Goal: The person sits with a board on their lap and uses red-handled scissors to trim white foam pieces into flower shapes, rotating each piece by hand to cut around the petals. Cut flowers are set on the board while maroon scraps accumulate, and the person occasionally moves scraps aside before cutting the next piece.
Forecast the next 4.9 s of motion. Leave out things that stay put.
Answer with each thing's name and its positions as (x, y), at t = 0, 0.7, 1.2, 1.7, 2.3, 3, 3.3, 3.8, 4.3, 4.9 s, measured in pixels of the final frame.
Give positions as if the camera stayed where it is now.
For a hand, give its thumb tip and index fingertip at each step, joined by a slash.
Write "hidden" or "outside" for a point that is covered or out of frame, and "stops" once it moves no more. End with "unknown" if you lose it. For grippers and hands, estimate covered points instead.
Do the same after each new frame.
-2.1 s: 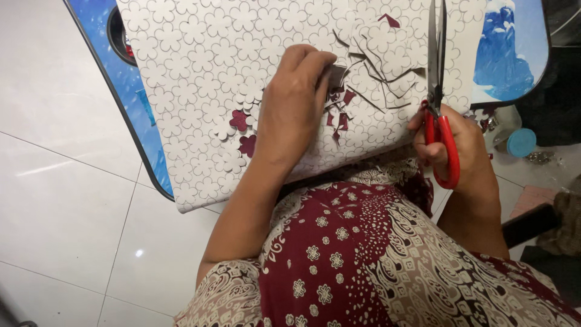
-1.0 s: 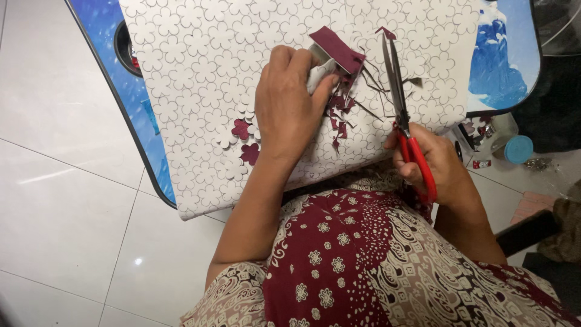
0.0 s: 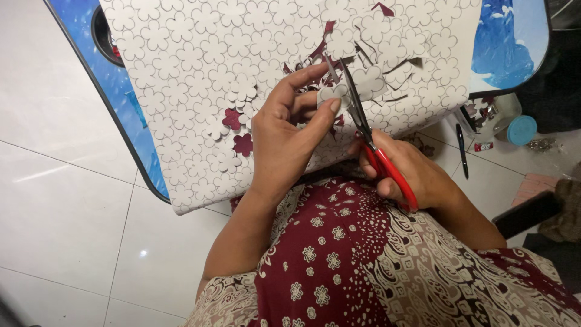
white foam flower piece: (336, 94) (330, 96) (329, 98) (340, 111) (338, 103) (343, 108) (344, 109) (340, 108) (330, 103) (337, 109)
left hand: (335, 104)/(322, 69) (329, 103)/(319, 74) (331, 96)/(316, 71) (344, 112)/(332, 85) (343, 113)/(326, 78) (343, 116)/(336, 94) (344, 117)/(338, 95) (341, 115)/(334, 94) (337, 107)/(321, 77) (344, 118)/(325, 76)
right hand: (386, 188)/(355, 151) (387, 191)/(374, 167) (385, 188)/(364, 164) (391, 192)/(359, 155) (377, 185)/(362, 161) (387, 189)/(350, 139) (383, 190)/(351, 134) (384, 191)/(357, 155) (379, 193)/(359, 161) (391, 197)/(358, 160)

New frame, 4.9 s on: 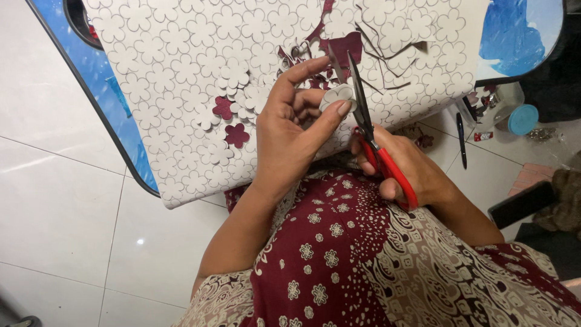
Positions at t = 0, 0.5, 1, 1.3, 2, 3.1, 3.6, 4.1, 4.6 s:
white foam flower piece: (337, 98) (327, 95) (332, 94) (335, 98) (332, 96) (357, 92) (349, 95) stops
left hand: (344, 107)/(324, 62) (330, 102)/(306, 54) (337, 105)/(312, 58) (338, 111)/(317, 62) (327, 99)/(302, 51) (360, 108)/(349, 95) (349, 107)/(342, 82) stops
right hand: (393, 192)/(358, 151) (388, 196)/(371, 161) (382, 192)/(360, 152) (386, 195)/(357, 152) (385, 193)/(372, 159) (387, 185)/(349, 134) (390, 187)/(357, 149) stops

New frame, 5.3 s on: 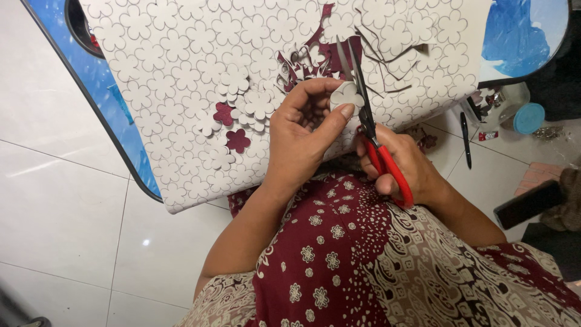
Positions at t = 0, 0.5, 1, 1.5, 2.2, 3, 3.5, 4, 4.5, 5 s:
red-handled scissors: (368, 124) (370, 122) (371, 130) (368, 131) (369, 133) (367, 131) (365, 137) (368, 132) (367, 137) (366, 140)
white foam flower piece: (346, 97) (342, 98) (336, 100) (342, 106) (335, 100) (340, 102) (329, 94) (343, 103) (333, 101) (332, 98)
left hand: (347, 109)/(341, 85) (342, 110)/(342, 86) (341, 108)/(338, 81) (346, 116)/(335, 79) (339, 108)/(328, 74) (343, 108)/(330, 73) (330, 97)/(309, 59) (346, 113)/(329, 67) (336, 114)/(307, 56) (330, 109)/(296, 53)
right hand: (387, 186)/(364, 154) (391, 184)/(366, 153) (391, 191)/(353, 141) (386, 191)/(354, 140) (387, 193)/(367, 157) (385, 189)/(358, 149) (382, 188)/(366, 158) (387, 185)/(352, 138) (382, 193)/(372, 157) (384, 195)/(379, 163)

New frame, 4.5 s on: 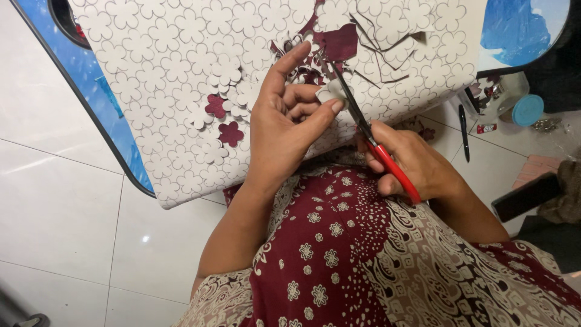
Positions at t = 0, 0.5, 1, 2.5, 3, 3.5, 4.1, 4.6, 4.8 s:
red-handled scissors: (366, 131) (365, 134) (364, 131) (365, 121) (369, 130) (369, 123) (366, 129) (364, 126) (372, 120)
white foam flower piece: (331, 94) (329, 91) (334, 93) (354, 97) (358, 108) (352, 105) (336, 101) (316, 85) (309, 74)
left hand: (334, 107)/(304, 46) (328, 101)/(292, 43) (331, 99)/(308, 50) (343, 96)/(338, 78) (352, 106)/(351, 88) (343, 103)/(342, 83) (335, 96)/(323, 63) (317, 82)/(311, 52) (307, 85)/(287, 39)
right hand: (381, 189)/(371, 152) (383, 191)/(378, 158) (382, 187)/(361, 151) (389, 183)/(351, 137) (392, 188)/(349, 132) (392, 189)/(355, 136) (386, 189)/(366, 153) (379, 180)/(364, 150) (393, 174)/(358, 141)

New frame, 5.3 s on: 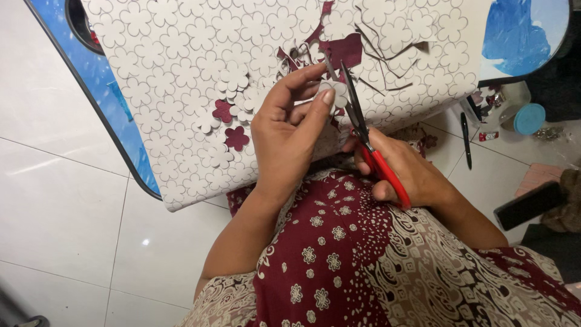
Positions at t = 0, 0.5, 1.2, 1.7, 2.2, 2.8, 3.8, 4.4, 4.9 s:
red-handled scissors: (363, 136) (362, 133) (363, 137) (365, 134) (366, 136) (365, 137) (370, 126) (373, 133) (369, 130)
white foam flower piece: (333, 94) (339, 97) (335, 97) (336, 94) (341, 104) (337, 104) (355, 97) (359, 112) (349, 110)
left hand: (328, 95)/(320, 67) (333, 99)/(325, 74) (333, 99)/(321, 71) (335, 101)/(314, 66) (341, 111)/(326, 72) (336, 102)/(319, 62) (357, 107)/(350, 86) (360, 114)/(355, 92) (344, 111)/(338, 89)
right hand: (378, 195)/(352, 150) (380, 192)/(351, 147) (378, 192)/(363, 156) (378, 191)/(366, 159) (383, 193)/(359, 152) (382, 196)/(369, 159) (392, 183)/(359, 147) (402, 188)/(354, 140) (399, 186)/(363, 158)

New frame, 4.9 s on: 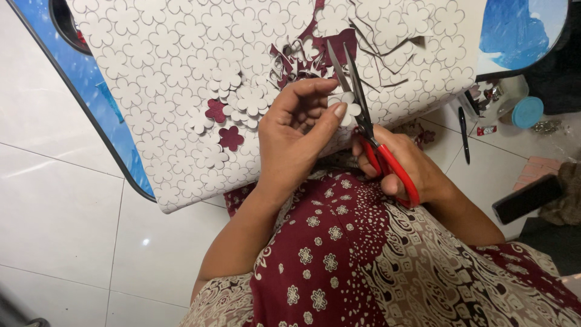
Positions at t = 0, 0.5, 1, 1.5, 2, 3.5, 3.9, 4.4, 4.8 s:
red-handled scissors: (365, 127) (364, 135) (361, 138) (363, 129) (365, 128) (362, 140) (362, 128) (366, 127) (365, 123)
white foam flower piece: (344, 107) (331, 107) (322, 97) (337, 103) (336, 102) (327, 93) (342, 98) (353, 96) (351, 93)
left hand: (339, 109)/(332, 86) (323, 101)/(313, 77) (317, 95)/(302, 65) (344, 110)/(327, 70) (343, 112)/(323, 65) (319, 99)/(298, 61) (341, 104)/(328, 76) (354, 110)/(347, 100) (352, 106)/(345, 91)
right hand: (395, 185)/(359, 155) (395, 194)/(369, 164) (385, 194)/(368, 166) (387, 192)/(351, 143) (390, 192)/(357, 150) (385, 197)/(375, 167) (395, 189)/(355, 152) (395, 186)/(348, 136) (392, 182)/(355, 148)

